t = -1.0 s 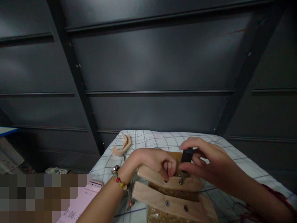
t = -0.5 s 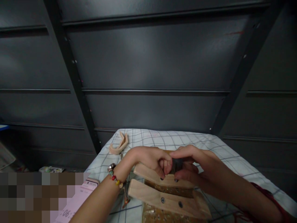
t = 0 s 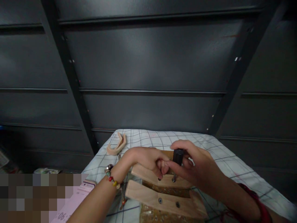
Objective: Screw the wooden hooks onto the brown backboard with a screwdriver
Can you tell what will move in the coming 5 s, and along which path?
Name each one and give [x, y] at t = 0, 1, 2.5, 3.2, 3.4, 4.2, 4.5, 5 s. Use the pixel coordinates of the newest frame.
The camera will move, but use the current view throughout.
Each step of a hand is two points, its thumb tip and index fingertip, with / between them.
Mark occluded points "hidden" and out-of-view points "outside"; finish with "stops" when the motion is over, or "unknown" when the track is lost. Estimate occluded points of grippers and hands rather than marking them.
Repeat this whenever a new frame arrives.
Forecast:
black stubby screwdriver: [178, 159] [182, 166] [181, 169] [186, 170] [188, 170] [178, 166] [182, 161] [177, 163]
right hand: [170, 159]/[170, 154] [174, 174]/[180, 169] [170, 177]/[174, 172] [181, 180]/[176, 171] [181, 181]/[186, 170] [175, 170]/[164, 163] [169, 167]/[180, 164] [175, 165]/[160, 155]

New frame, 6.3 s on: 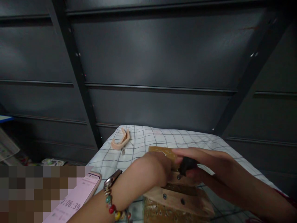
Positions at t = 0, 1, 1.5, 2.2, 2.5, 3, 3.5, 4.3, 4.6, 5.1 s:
black stubby screwdriver: [187, 165] [194, 156] [190, 165] [185, 159] [187, 162] [193, 163] [186, 164] [190, 159] stops
right hand: [189, 168]/[170, 156] [181, 153]/[192, 161] [183, 172]/[169, 156] [179, 162]/[170, 152] [187, 163]/[178, 161] [179, 161]/[195, 168] [188, 165]/[174, 160] [181, 162]/[183, 159] [191, 161]/[173, 153] [182, 159]/[185, 158]

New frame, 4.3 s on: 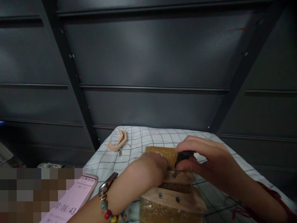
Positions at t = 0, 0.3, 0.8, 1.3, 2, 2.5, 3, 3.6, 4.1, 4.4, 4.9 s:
black stubby screwdriver: [182, 157] [180, 159] [182, 158] [182, 159] [181, 158] [181, 156] [181, 156] [182, 160] [180, 160] [185, 162] [178, 162]
right hand: [174, 160]/[176, 158] [184, 159]/[166, 152] [176, 158]/[179, 156] [185, 158]/[168, 151] [170, 159]/[176, 156] [180, 156]/[172, 155] [179, 154]/[172, 151] [175, 161]/[181, 158] [182, 159]/[167, 155] [176, 164]/[183, 164] [180, 164]/[163, 157]

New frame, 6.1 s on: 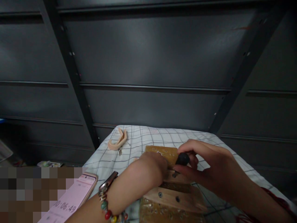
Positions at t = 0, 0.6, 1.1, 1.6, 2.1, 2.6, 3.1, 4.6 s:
black stubby screwdriver: [182, 160] [181, 159] [182, 164] [180, 159] [183, 163] [181, 165] [181, 157] [181, 168]
left hand: [162, 176]/[162, 176] [162, 173]/[164, 174] [167, 176]/[166, 176] [163, 170]/[166, 168] [167, 176]/[166, 178] unknown
right hand: [178, 162]/[181, 163] [177, 158]/[170, 159] [174, 165]/[183, 168] [183, 159]/[168, 154] [170, 164]/[181, 166] [179, 168]/[171, 168] [174, 158]/[167, 156] [179, 169]/[173, 172]

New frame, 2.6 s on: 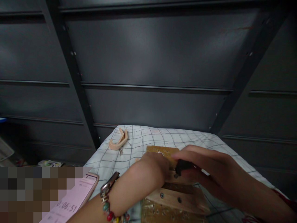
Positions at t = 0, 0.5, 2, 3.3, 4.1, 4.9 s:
black stubby screwdriver: [183, 166] [183, 158] [183, 169] [186, 157] [184, 159] [185, 161]
right hand: [181, 169]/[173, 169] [176, 159]/[169, 156] [181, 170]/[175, 173] [178, 157]/[176, 155] [180, 158]/[179, 161] [179, 162]/[177, 167]

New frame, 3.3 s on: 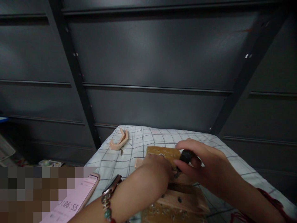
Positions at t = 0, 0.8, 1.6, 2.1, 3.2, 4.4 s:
right hand: [178, 156]/[176, 155] [180, 158]/[179, 161] [180, 162]/[178, 166] [189, 162]/[171, 156] [182, 160]/[176, 160] [174, 159]/[182, 162]

